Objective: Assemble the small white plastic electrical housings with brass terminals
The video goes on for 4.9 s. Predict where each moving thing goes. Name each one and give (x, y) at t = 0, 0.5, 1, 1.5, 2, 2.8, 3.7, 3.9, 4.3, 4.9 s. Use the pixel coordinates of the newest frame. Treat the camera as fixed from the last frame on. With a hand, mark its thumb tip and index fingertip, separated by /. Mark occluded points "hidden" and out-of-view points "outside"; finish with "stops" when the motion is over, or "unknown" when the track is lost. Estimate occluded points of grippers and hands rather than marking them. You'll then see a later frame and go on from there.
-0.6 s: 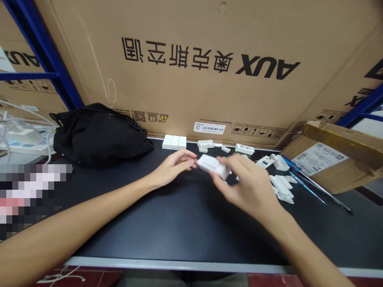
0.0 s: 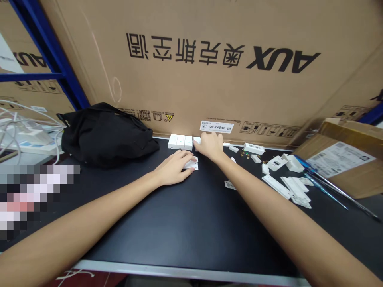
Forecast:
white housing base with square opening: (213, 145) (211, 146) (224, 137) (214, 157) (222, 175) (224, 172) (226, 173) (220, 169) (219, 163) (220, 166)
narrow white plastic cover: hidden (255, 183) (255, 183) (255, 183) (254, 182) (237, 167) (221, 162) (229, 209) (236, 232) (228, 158)
left hand: (193, 168)/(197, 162) (198, 178)/(199, 173) (215, 167)/(217, 160) (211, 157)/(210, 157) (219, 175)/(217, 173) (223, 168)/(224, 163) (218, 163)/(216, 164) (218, 162)/(215, 163) stops
right hand: (196, 140)/(202, 141) (206, 149)/(209, 148) (225, 134)/(225, 125) (238, 151)/(230, 142) (253, 184)/(256, 180) (240, 174)/(241, 166) (233, 166)/(231, 163) (229, 167)/(225, 167) (240, 239)/(225, 222) (229, 161)/(227, 158)

